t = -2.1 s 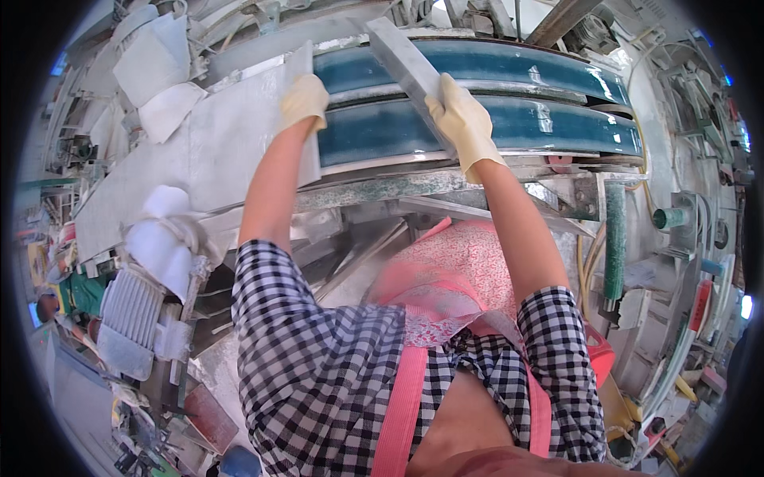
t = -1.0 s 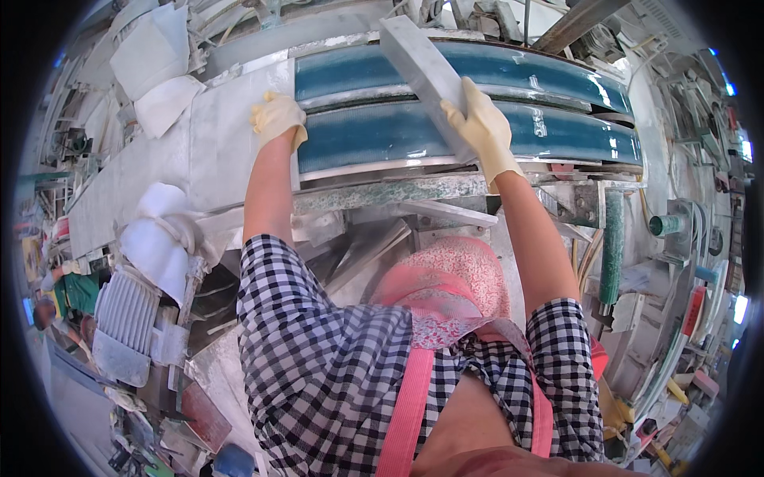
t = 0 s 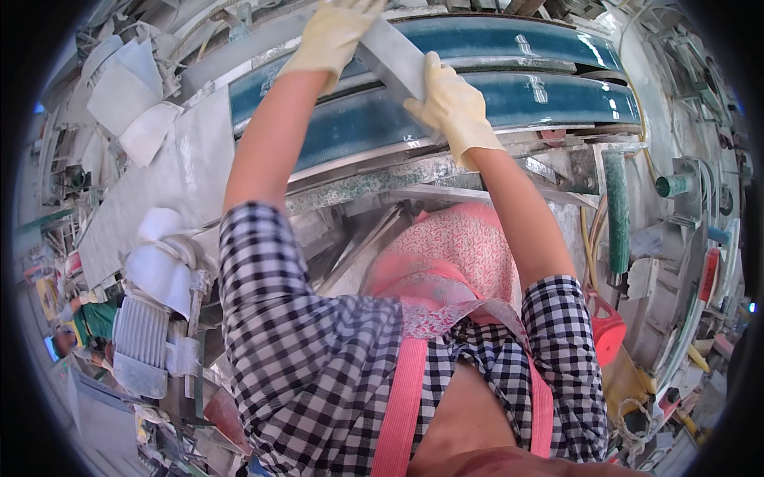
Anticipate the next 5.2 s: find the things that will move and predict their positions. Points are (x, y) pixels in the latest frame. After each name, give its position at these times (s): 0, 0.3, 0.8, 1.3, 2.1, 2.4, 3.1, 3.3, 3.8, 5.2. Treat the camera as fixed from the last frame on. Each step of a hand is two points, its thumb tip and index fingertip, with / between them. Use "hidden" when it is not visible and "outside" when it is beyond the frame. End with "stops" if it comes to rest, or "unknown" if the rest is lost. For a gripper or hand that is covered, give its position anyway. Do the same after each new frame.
stack of grey marble tiles: (396, 62) (394, 85) (385, 121) (390, 123) (392, 123) (407, 125) (485, 249) (519, 328) (537, 436) (564, 402)
left hand: (360, 20)/(379, 0) (355, 76)/(357, 51) (310, 150)/(279, 95) (338, 149)/(315, 107) (323, 156)/(315, 127) (333, 160)/(299, 124) (406, 229)/(408, 197) (483, 304)/(482, 276) (547, 415)/(550, 395) (585, 404)/(574, 398)
right hand: (410, 105)/(435, 70) (417, 115)/(421, 64) (463, 126)/(481, 59) (460, 141)/(478, 93) (453, 145)/(475, 87) (464, 155)/(481, 113) (536, 278)/(515, 261) (536, 354)/(525, 341) (524, 451)/(522, 442) (545, 402)/(533, 389)

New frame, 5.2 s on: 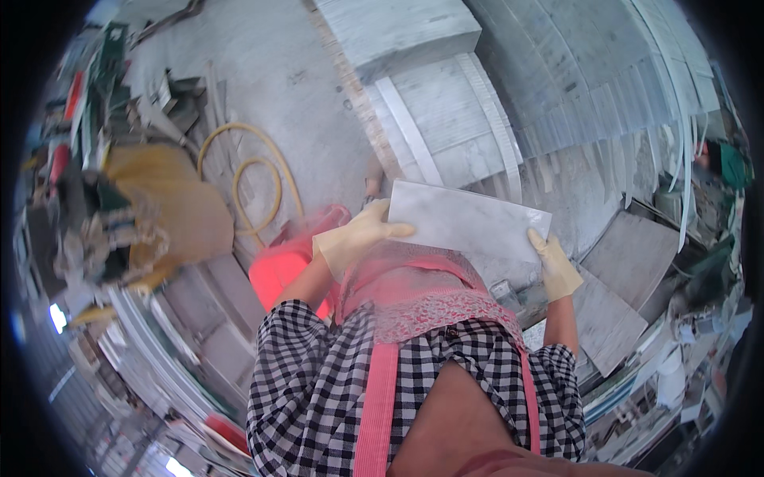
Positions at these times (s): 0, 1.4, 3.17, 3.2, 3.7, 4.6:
stack of grey marble tiles: (469, 222) (428, 85) (448, 38) stops
left hand: (416, 233)/(415, 213) (371, 112)/(365, 100) (373, 50)/(369, 60) (371, 50)/(368, 62) (326, 129)/(325, 131) (475, 156)/(469, 156)
right hand: (530, 232)/(526, 226) (488, 46)/(487, 51) (457, 310)/(461, 311) (453, 310)/(456, 311) (503, 279)/(500, 276) (443, 324)/(437, 317)

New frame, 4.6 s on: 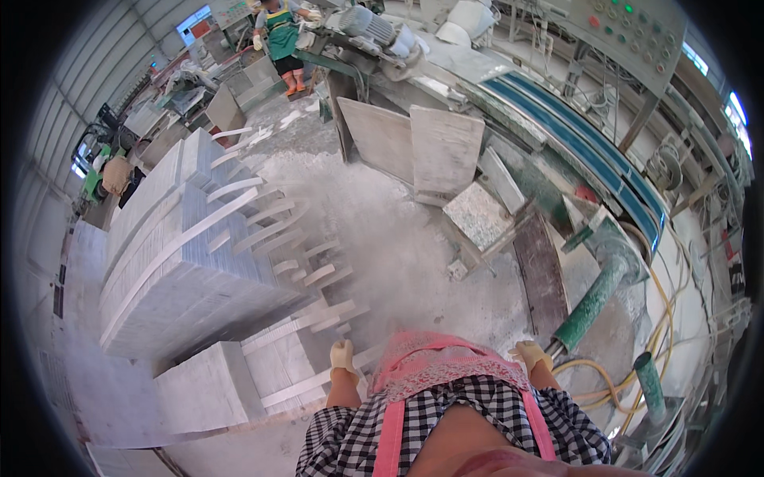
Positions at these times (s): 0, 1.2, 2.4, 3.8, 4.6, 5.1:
stack of grey marble tiles: hidden hidden (491, 87) (503, 82) (495, 71) (496, 74)
left hand: (347, 340)/(350, 342) (330, 269)/(332, 276) (500, 91)/(495, 82) (485, 85)/(482, 74) (480, 71)/(478, 64) (469, 66)/(467, 68)
right hand: (518, 343)/(513, 347) (487, 268)/(491, 275) (546, 258)/(532, 258) (500, 90)/(509, 94) (494, 82)/(504, 80) (496, 80)/(505, 82)

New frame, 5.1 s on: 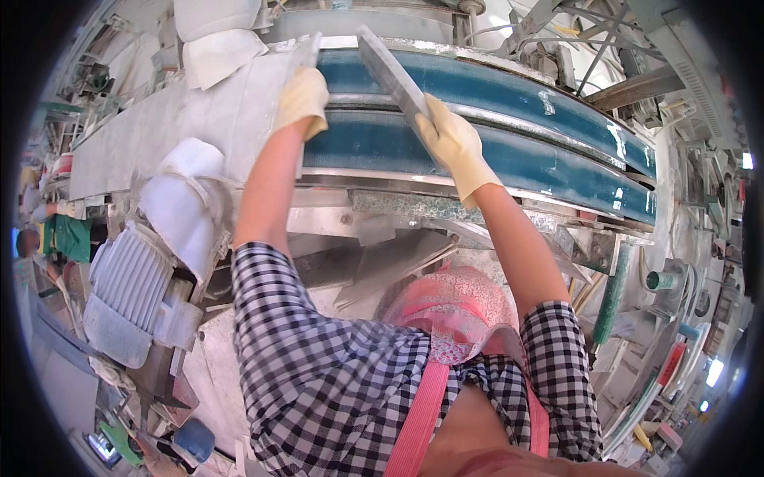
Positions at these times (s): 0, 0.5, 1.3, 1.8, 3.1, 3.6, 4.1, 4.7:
stack of grey marble tiles: (400, 91) (403, 94) (408, 92) (411, 86) (425, 91) (432, 92) (439, 91) (450, 89)
grey marble tile: hidden (261, 118) (261, 97) (386, 95) hidden hidden hidden hidden
grey marble tile: hidden hidden hidden hidden (259, 117) (262, 116) (253, 114) (393, 104)
left hand: (308, 82)/(301, 81) (362, 70)/(365, 69) (270, 89)/(266, 86) (397, 83)/(410, 88) (267, 114)/(246, 101) (276, 121)/(251, 105) (273, 123)/(264, 106) (378, 79)/(380, 79)
right hand: (419, 117)/(429, 97) (416, 126)/(433, 94) (428, 122)/(440, 97) (421, 127)/(448, 93) (454, 130)/(471, 98) (460, 131)/(477, 99) (465, 131)/(481, 98) (469, 121)/(488, 94)

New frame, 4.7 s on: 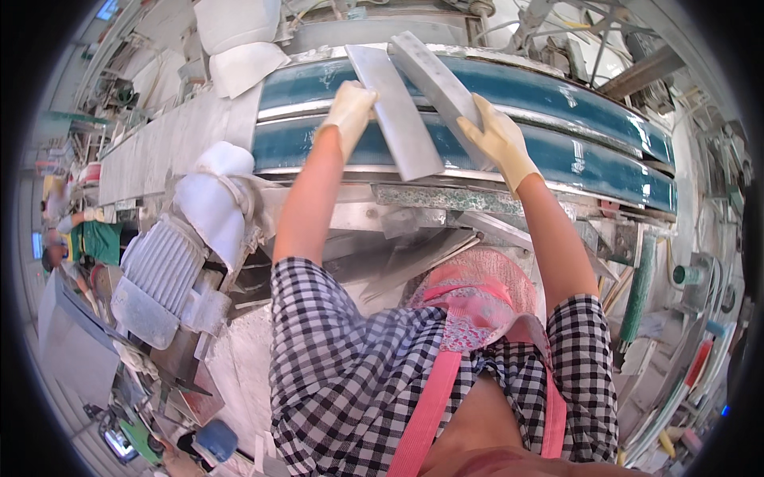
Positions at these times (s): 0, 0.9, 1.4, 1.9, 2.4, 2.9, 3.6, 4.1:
stack of grey marble tiles: (442, 95) (458, 115) (495, 143) (499, 145) (511, 147) (568, 208) (522, 416) (462, 431)
left hand: (380, 92)/(383, 92) (385, 130)/(370, 104) (428, 142)/(419, 95) (426, 142)/(416, 96) (435, 149)/(414, 107) (509, 180)/(506, 150) (566, 383)/(559, 375) (502, 435)/(494, 425)
right hand: (459, 121)/(477, 96) (507, 159)/(509, 118) (563, 170)/(587, 142) (552, 178)/(568, 148) (567, 193)/(583, 168) (610, 245)/(591, 232) (480, 459)/(475, 444) (419, 442)/(412, 423)

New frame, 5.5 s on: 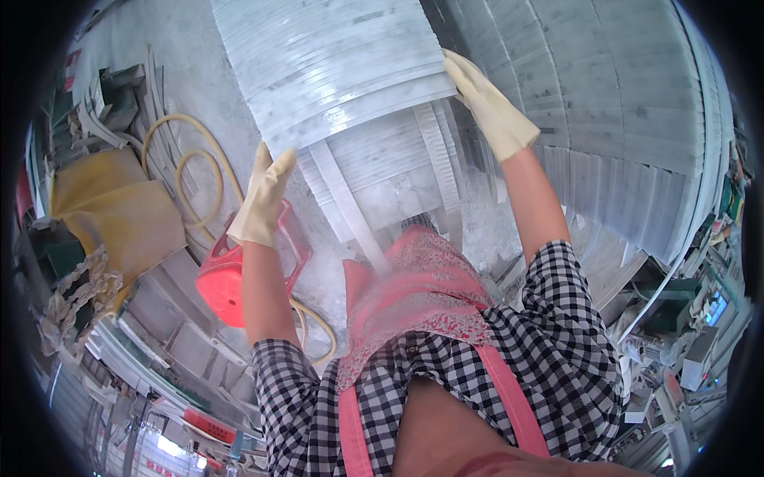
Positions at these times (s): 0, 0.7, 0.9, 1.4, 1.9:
left hand: (293, 154)/(279, 137) (251, 121)/(261, 121) (246, 117)/(264, 114) (292, 161)/(264, 143) (269, 152)/(255, 144)
right hand: (448, 73)/(445, 53) (425, 56)/(430, 54) (439, 59)/(437, 52) (456, 71)/(453, 35) (468, 124)/(468, 98)

